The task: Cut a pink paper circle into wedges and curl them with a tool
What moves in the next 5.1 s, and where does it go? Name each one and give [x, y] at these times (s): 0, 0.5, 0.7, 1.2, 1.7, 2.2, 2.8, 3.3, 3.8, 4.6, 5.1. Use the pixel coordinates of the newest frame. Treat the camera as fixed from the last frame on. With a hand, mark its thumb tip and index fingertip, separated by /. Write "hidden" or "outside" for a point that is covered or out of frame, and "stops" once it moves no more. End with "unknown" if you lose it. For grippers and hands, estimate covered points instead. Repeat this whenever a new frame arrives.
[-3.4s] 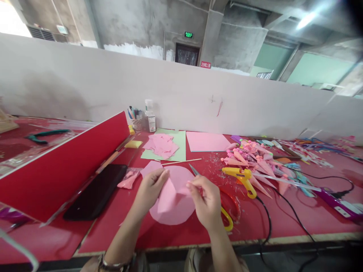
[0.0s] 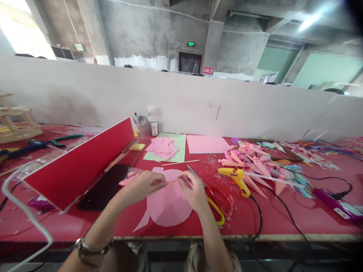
small pink paper offcut: [169, 192] [167, 196] [166, 198] [167, 184] [171, 187] [168, 187] [174, 177] [163, 145] hidden hidden hidden
long pointed pink paper offcut: [147, 209] [147, 209] [147, 209] [147, 209] [147, 209] [147, 209] [147, 209] [147, 209] [159, 191] hidden [174, 180]
left hand: [168, 184]/[161, 191] [171, 186]/[162, 195] [170, 182]/[164, 190] [168, 173]/[166, 181] [171, 178]/[165, 189] [170, 173]/[163, 185] [173, 173]/[176, 180] [166, 144]/[165, 144] [160, 164]/[159, 161] [155, 151]/[153, 152] [174, 177]/[176, 165]
right hand: [181, 179]/[176, 178] [172, 189]/[173, 190] [174, 186]/[176, 193] [172, 185]/[173, 188] [174, 185]/[175, 186] [173, 184]/[174, 192] [176, 176]/[176, 175] [181, 180]/[178, 175] [171, 196]/[170, 193] [173, 183]/[177, 167] [176, 183]/[173, 186]

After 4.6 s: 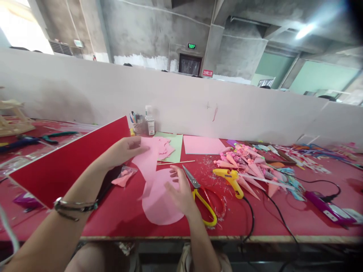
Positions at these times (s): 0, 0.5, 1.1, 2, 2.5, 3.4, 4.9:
long pointed pink paper offcut: [147, 160] [163, 179] [157, 183] [161, 191] [177, 180] [174, 175] [161, 176]
left hand: [149, 150]/[147, 151] [167, 176]/[170, 164] [163, 172]/[157, 180] [169, 176]/[170, 172] [169, 181]/[172, 171] [173, 187]/[164, 194] [158, 171]/[155, 181]
right hand: [166, 183]/[171, 167] [169, 182]/[166, 186] [170, 181]/[169, 188] [177, 174]/[176, 175] [194, 170]/[192, 174] [179, 172]/[183, 163] [173, 176]/[172, 177]

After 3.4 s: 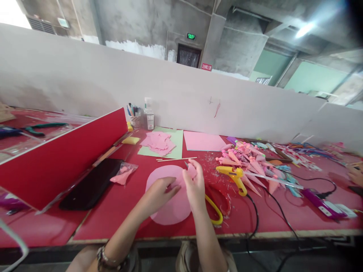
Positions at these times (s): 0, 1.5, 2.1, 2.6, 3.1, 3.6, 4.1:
pink paper circle (later a half): [171, 199] [171, 199] [171, 199] [171, 199] [175, 193] [161, 217] [158, 221]
long pointed pink paper offcut: [187, 175] [177, 177] [176, 176] [160, 143] hidden hidden hidden
left hand: [180, 186]/[171, 193] [164, 169]/[161, 180] [177, 178]/[173, 190] [164, 139]/[163, 137] [161, 214]/[169, 184] [130, 240]/[161, 218] [125, 245]/[154, 227]
right hand: [187, 170]/[189, 160] [183, 175]/[181, 176] [182, 172]/[178, 164] [181, 182]/[176, 174] [166, 214]/[171, 186] [175, 271]/[173, 217] [188, 258]/[185, 218]

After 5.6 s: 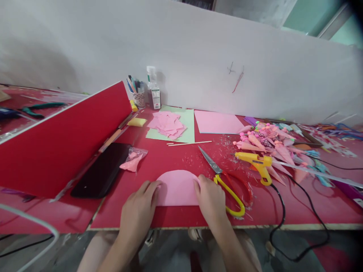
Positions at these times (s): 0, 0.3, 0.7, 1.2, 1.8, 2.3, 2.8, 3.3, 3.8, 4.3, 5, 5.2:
pink paper circle (later a half): [177, 189] [177, 189] [171, 186] [175, 192] [182, 197] [181, 203] [184, 206] [183, 238] outside outside hidden hidden
left hand: [156, 190]/[161, 185] [154, 190]/[160, 184] [192, 221]/[195, 192] [158, 250]/[170, 207] [138, 239]/[159, 210] [123, 237]/[147, 210] [163, 242]/[175, 212] [165, 234]/[169, 226] [181, 242]/[169, 244] [153, 246]/[137, 260] [173, 250]/[171, 257] [168, 255]/[165, 264]
right hand: [198, 181]/[200, 185] [200, 182]/[200, 185] [199, 182]/[199, 184] [200, 183]/[200, 183] [166, 234]/[167, 210] [208, 229]/[205, 211] [206, 232]/[205, 216] [205, 232]/[201, 235] [193, 239]/[191, 244] [229, 207]/[223, 208] [187, 261]/[201, 261] outside

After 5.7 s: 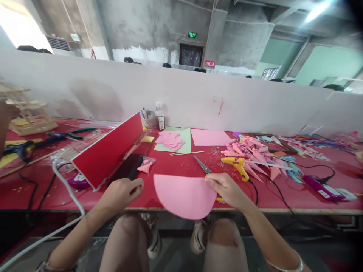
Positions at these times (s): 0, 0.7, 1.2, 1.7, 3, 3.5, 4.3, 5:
pink paper circle (later a half): [185, 195] [177, 180] [180, 185] [179, 188] [181, 192] [183, 188] [187, 189] [209, 183]
left hand: [140, 187]/[141, 193] [180, 187]/[180, 185] [187, 197]/[187, 180] [159, 173]/[159, 181] [176, 177]/[178, 169] [178, 186]/[182, 176] [179, 186]/[182, 175] [178, 187]/[178, 172]
right hand: [204, 181]/[214, 191] [179, 203]/[184, 183] [182, 201]/[183, 190] [198, 167]/[195, 174] [197, 179]/[194, 180] [198, 175]/[197, 172] [208, 185]/[203, 185] [221, 184]/[214, 183]

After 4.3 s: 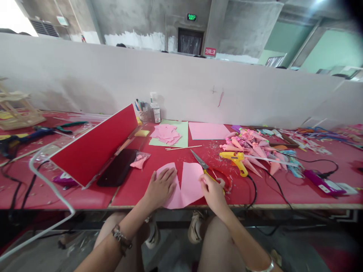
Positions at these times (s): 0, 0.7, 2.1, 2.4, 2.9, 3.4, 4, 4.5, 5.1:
pink paper circle (later a half): [183, 186] [206, 180] [179, 177] [184, 184] [190, 178] [193, 181] [185, 176] [181, 178] [178, 177]
left hand: [174, 183]/[177, 171] [172, 184]/[173, 168] [168, 161]/[167, 170] [172, 163]/[170, 172] [182, 171]/[178, 180] [191, 181]/[186, 194] [183, 179]/[177, 195] [180, 184]/[174, 197] [178, 183]/[170, 203]
right hand: [204, 182]/[199, 181] [218, 182]/[211, 180] [200, 177]/[187, 175] [199, 184]/[184, 183] [196, 177]/[199, 179] [195, 178]/[192, 169] [189, 173]/[186, 180] [181, 183]/[184, 184] [185, 182]/[193, 194]

